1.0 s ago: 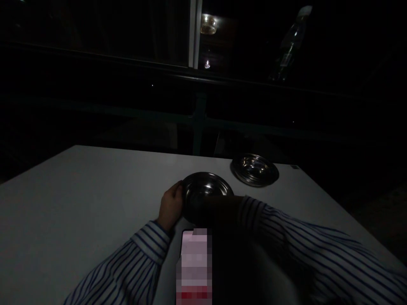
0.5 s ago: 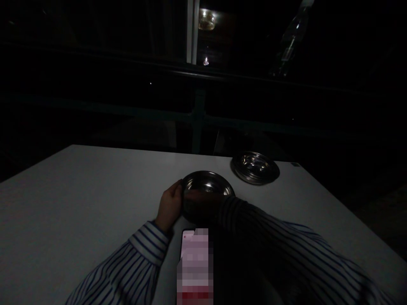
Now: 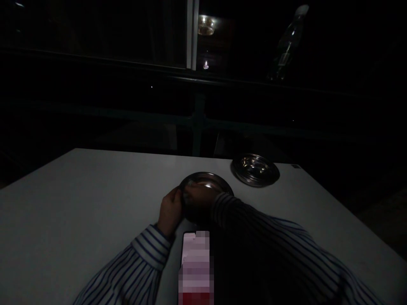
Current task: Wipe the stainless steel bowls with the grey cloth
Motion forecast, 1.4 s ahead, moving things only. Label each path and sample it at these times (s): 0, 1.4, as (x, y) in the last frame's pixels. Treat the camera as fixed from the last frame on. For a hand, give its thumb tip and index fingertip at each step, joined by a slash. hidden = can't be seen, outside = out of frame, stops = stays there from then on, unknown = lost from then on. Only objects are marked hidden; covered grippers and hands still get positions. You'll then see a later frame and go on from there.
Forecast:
stainless steel bowl: (207, 193) (198, 199)
grey cloth: (188, 197) (192, 177)
right hand: (186, 199)/(186, 192) (190, 185)/(186, 180)

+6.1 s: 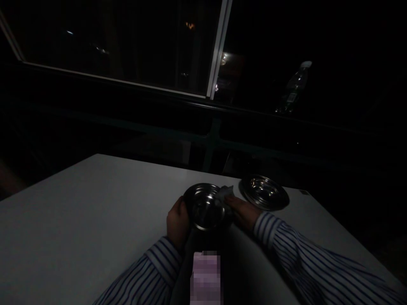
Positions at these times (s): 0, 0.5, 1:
grey cloth: (224, 196) (189, 206) (222, 193)
right hand: (224, 211)/(217, 200) (179, 215)/(175, 207) (226, 180)/(220, 178)

